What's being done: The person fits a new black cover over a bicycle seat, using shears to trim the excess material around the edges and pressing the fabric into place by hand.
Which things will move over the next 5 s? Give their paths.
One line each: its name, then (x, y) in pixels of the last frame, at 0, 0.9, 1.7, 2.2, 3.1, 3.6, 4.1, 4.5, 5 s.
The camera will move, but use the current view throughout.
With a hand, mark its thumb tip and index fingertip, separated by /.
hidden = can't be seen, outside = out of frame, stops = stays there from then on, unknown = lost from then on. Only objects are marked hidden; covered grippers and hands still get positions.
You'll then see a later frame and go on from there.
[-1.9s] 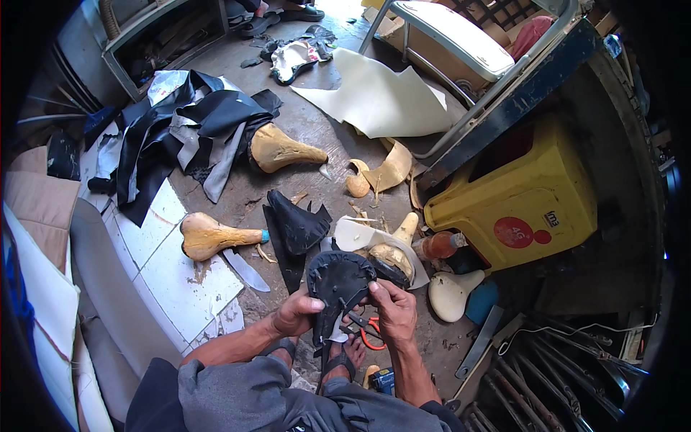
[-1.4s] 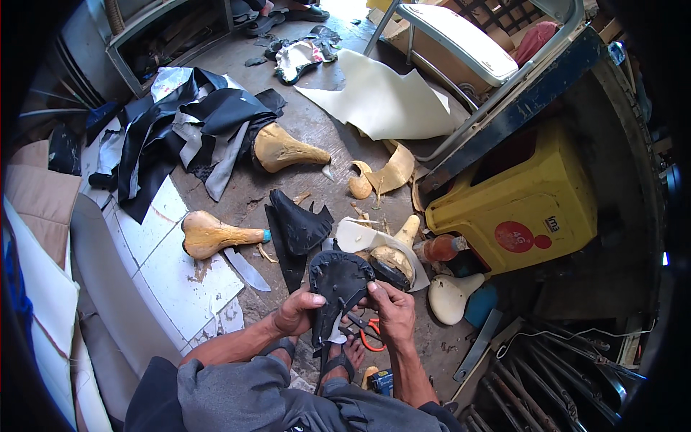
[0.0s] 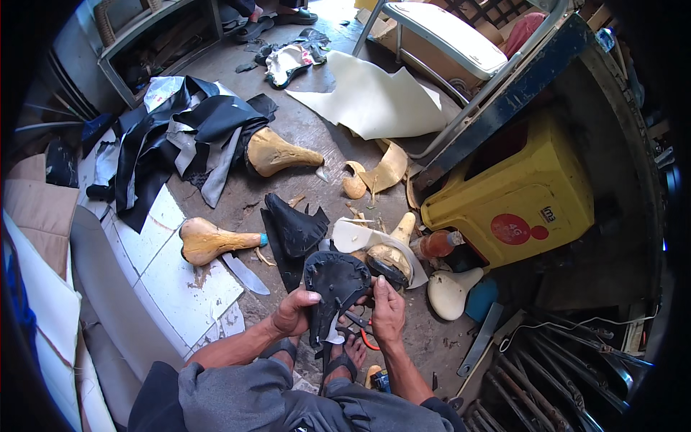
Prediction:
bicycle seat with black cover: (333, 289) (328, 285) (285, 251) (289, 254) (298, 259) (301, 263) (291, 259) (282, 252) (296, 250)
small white glue bottle: hidden hidden hidden (404, 299) (364, 291) (335, 281) (328, 293) (368, 295) (400, 323)
left hand: (316, 297)/(343, 280) (315, 289)/(342, 272) (285, 255)/(280, 233) (286, 252)/(283, 232) (299, 249)/(292, 236) (305, 256)/(294, 237) (293, 251)/(287, 234) (271, 246)/(291, 237) (272, 242)/(309, 240)
right hand: (377, 279)/(360, 283) (358, 283)/(353, 285) (373, 314)/(375, 306) (391, 321)/(398, 305) (373, 290)/(374, 281) (339, 285)/(347, 274) (331, 298)/(338, 288) (373, 297)/(376, 288) (352, 301)/(350, 297)

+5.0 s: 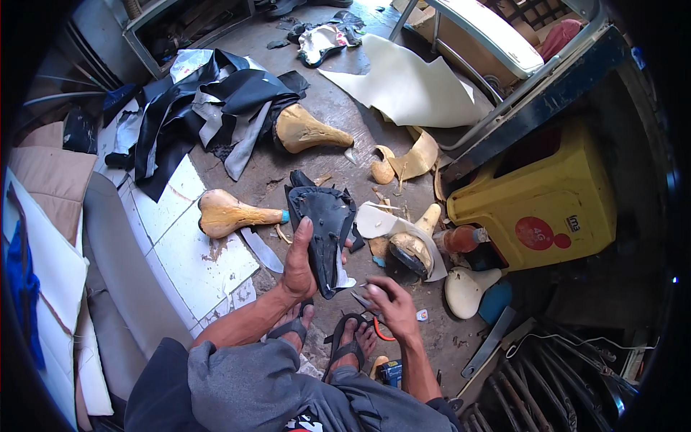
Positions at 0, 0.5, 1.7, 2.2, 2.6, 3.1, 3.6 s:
bicycle seat with black cover: (323, 230) (319, 228) (338, 258) (337, 256) (337, 260) (338, 262) (336, 274)
left hand: (299, 219)/(337, 220) (304, 220)/(325, 218) (324, 226)/(356, 240) (327, 221)/(357, 234) (332, 223)/(360, 241) (336, 228)/(358, 244) (343, 240)/(355, 260)
right hand: (372, 288)/(370, 283) (337, 300)/(331, 280) (342, 304)/(332, 290) (337, 306)/(335, 283) (328, 315)/(332, 298) (331, 311)/(332, 298) (325, 304)/(329, 294)

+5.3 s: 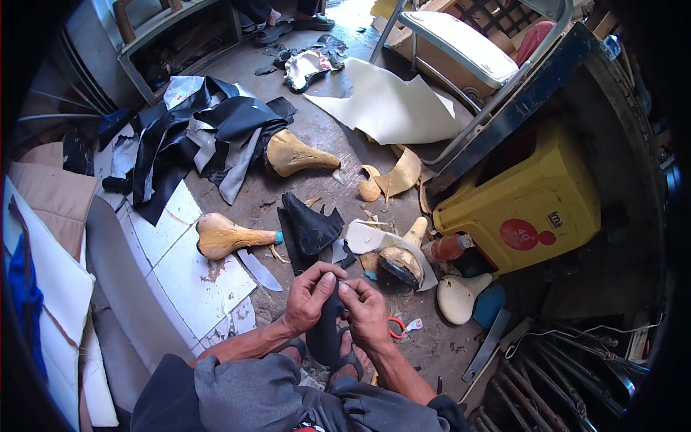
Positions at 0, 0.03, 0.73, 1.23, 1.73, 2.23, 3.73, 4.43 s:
bicycle seat with black cover: (326, 321) (327, 320) (324, 313) (324, 315) (322, 313) (326, 311) (335, 311) (335, 302)
left hand: (332, 276)/(339, 281) (331, 275)/(340, 282) (324, 260)/(331, 273) (319, 268)/(327, 280) (331, 264)/(327, 287) (319, 254)/(324, 281) (323, 247)/(332, 279) (315, 233)/(326, 260)
right hand: (344, 284)/(338, 288) (343, 285)/(337, 288) (341, 286)/(335, 283) (333, 289)/(331, 294) (332, 294)/(324, 297) (334, 287)/(329, 289) (336, 291)/(333, 298) (339, 292)/(343, 282)

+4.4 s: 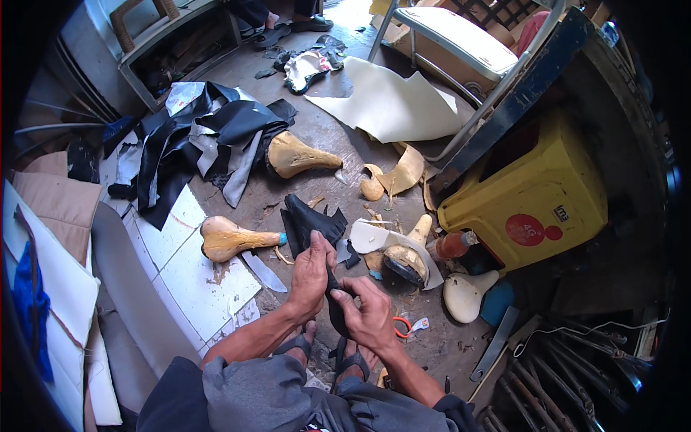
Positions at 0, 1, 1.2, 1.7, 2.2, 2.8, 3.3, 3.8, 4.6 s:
bicycle seat with black cover: (337, 302) (351, 310) (351, 309) (362, 294) (365, 287) (368, 290) (365, 304) (363, 306) (365, 317)
left hand: (315, 234)/(327, 261) (347, 289)/(340, 296) (345, 284)/(338, 294) (346, 281)/(342, 290) (342, 272)/(344, 284) (341, 287)/(346, 277) (349, 288)/(348, 281) (352, 284)/(353, 262) (358, 280)/(354, 271)
right hand: (340, 292)/(344, 282) (352, 307)/(367, 306) (352, 302)/(370, 302) (365, 271)/(378, 284) (360, 269)/(372, 270) (381, 258)/(380, 273) (355, 280)/(359, 268) (360, 280)/(363, 276) (362, 288)/(361, 278)

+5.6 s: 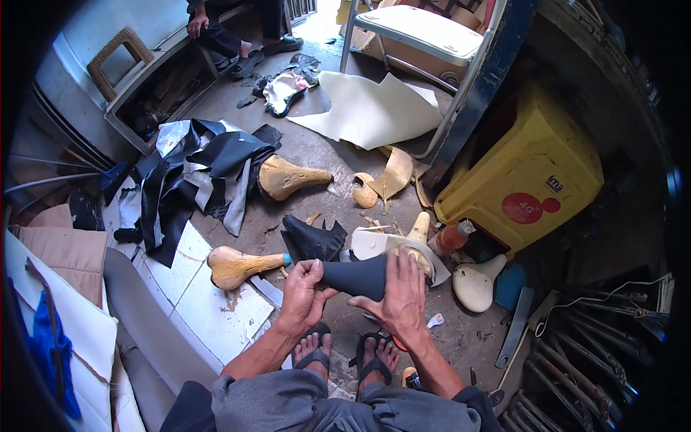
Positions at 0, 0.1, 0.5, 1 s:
bicycle seat with black cover: (369, 278) (367, 272) (370, 274) (355, 274)
right hand: (354, 300)/(393, 252) (359, 295)/(403, 248) (403, 269)/(416, 249) (375, 298)/(390, 265)

